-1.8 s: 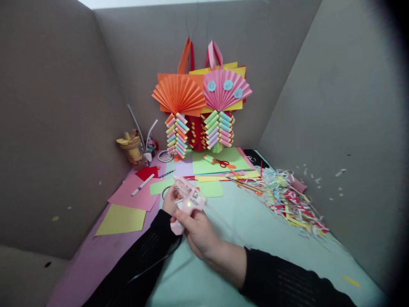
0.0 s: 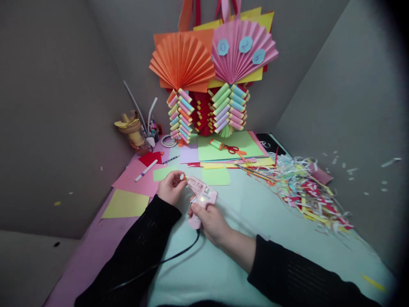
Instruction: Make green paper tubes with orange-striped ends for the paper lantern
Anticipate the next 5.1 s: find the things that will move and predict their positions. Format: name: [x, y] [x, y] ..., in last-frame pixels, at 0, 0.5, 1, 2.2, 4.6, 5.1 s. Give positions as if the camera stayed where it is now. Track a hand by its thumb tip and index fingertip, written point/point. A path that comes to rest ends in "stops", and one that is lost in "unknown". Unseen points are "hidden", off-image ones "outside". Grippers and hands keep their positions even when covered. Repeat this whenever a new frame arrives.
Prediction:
pink hot glue gun: [203, 194] [203, 194] [204, 193] [207, 190] [129, 192] [129, 192]
green paper tube with orange ends: [183, 177] [182, 176] [181, 176] [184, 174] [206, 181] [216, 191]
left hand: [187, 181]/[184, 175] [187, 181]/[183, 175] [187, 180]/[182, 174] [182, 177]/[176, 171] [205, 185]/[197, 181] [216, 193]/[207, 188]
right hand: [192, 204]/[192, 201] [190, 204]/[192, 203] [192, 203]/[193, 203] [195, 199]/[196, 205] [131, 211]/[135, 209] [225, 201]/[224, 182]

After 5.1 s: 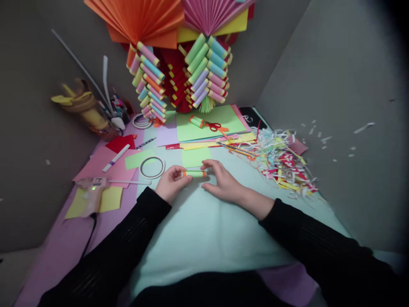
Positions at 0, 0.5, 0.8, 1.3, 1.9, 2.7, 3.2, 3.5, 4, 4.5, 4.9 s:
green paper tube with orange ends: [194, 174] [196, 182] [196, 184] [193, 181] [193, 179] [195, 182] [196, 183] [200, 183] [204, 171] stops
left hand: [193, 177]/[185, 172] [189, 186]/[188, 181] [188, 188]/[190, 188] [186, 188]/[190, 184] [184, 185]/[188, 179] [177, 185]/[189, 184] [179, 188]/[190, 189] [165, 178]/[174, 180] [186, 189]/[187, 176] [190, 193]/[189, 177] [194, 192]/[190, 174]
right hand: [204, 183]/[202, 164] [205, 184]/[200, 168] [207, 188]/[201, 185] [204, 187]/[196, 181] [205, 181]/[195, 177] [207, 189]/[198, 188] [206, 186]/[202, 176] [210, 182]/[207, 179] [214, 175]/[213, 171] stops

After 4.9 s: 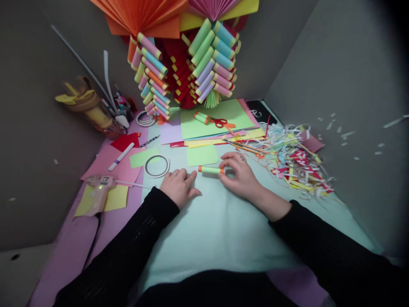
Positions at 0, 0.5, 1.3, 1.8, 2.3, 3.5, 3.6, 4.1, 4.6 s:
left hand: [200, 192]/[195, 172] [194, 187]/[191, 185] [193, 175]/[193, 179] [187, 168]/[189, 169] [192, 177]/[193, 176] [176, 165]/[179, 163] [173, 167]/[177, 164] [183, 178]/[194, 179] [185, 177]/[194, 177]

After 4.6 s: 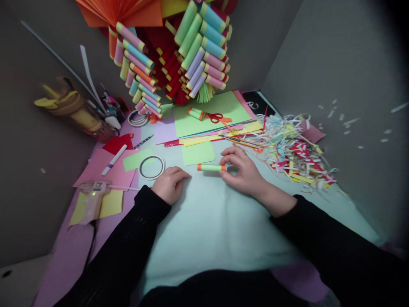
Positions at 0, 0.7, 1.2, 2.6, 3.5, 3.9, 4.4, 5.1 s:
left hand: [182, 178]/[191, 176] [182, 180]/[189, 182] [189, 176]/[191, 177] [180, 180]/[188, 179] [186, 175]/[187, 177] [181, 168]/[181, 172] [178, 185]/[185, 187] [186, 175]/[185, 179]

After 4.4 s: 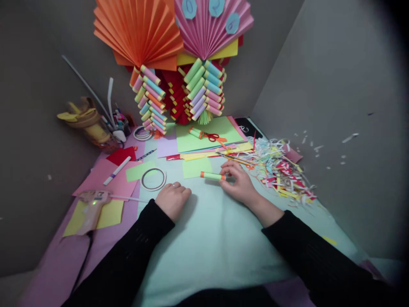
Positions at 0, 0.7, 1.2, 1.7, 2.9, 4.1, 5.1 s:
green paper tube with orange ends: [213, 176] [213, 177] [212, 177] [213, 177] [214, 179] [212, 181] [205, 190]
left hand: [179, 197]/[185, 199] [187, 188]/[185, 192] [189, 187]/[188, 188] [191, 201]/[191, 200] [187, 189]/[188, 190] [193, 186]/[191, 180] [201, 196]/[196, 190]
right hand: [222, 181]/[221, 177] [221, 182]/[221, 178] [222, 181]/[221, 177] [223, 181]/[222, 177] [224, 182]/[223, 178] [223, 184]/[222, 180] [215, 193]/[213, 189]

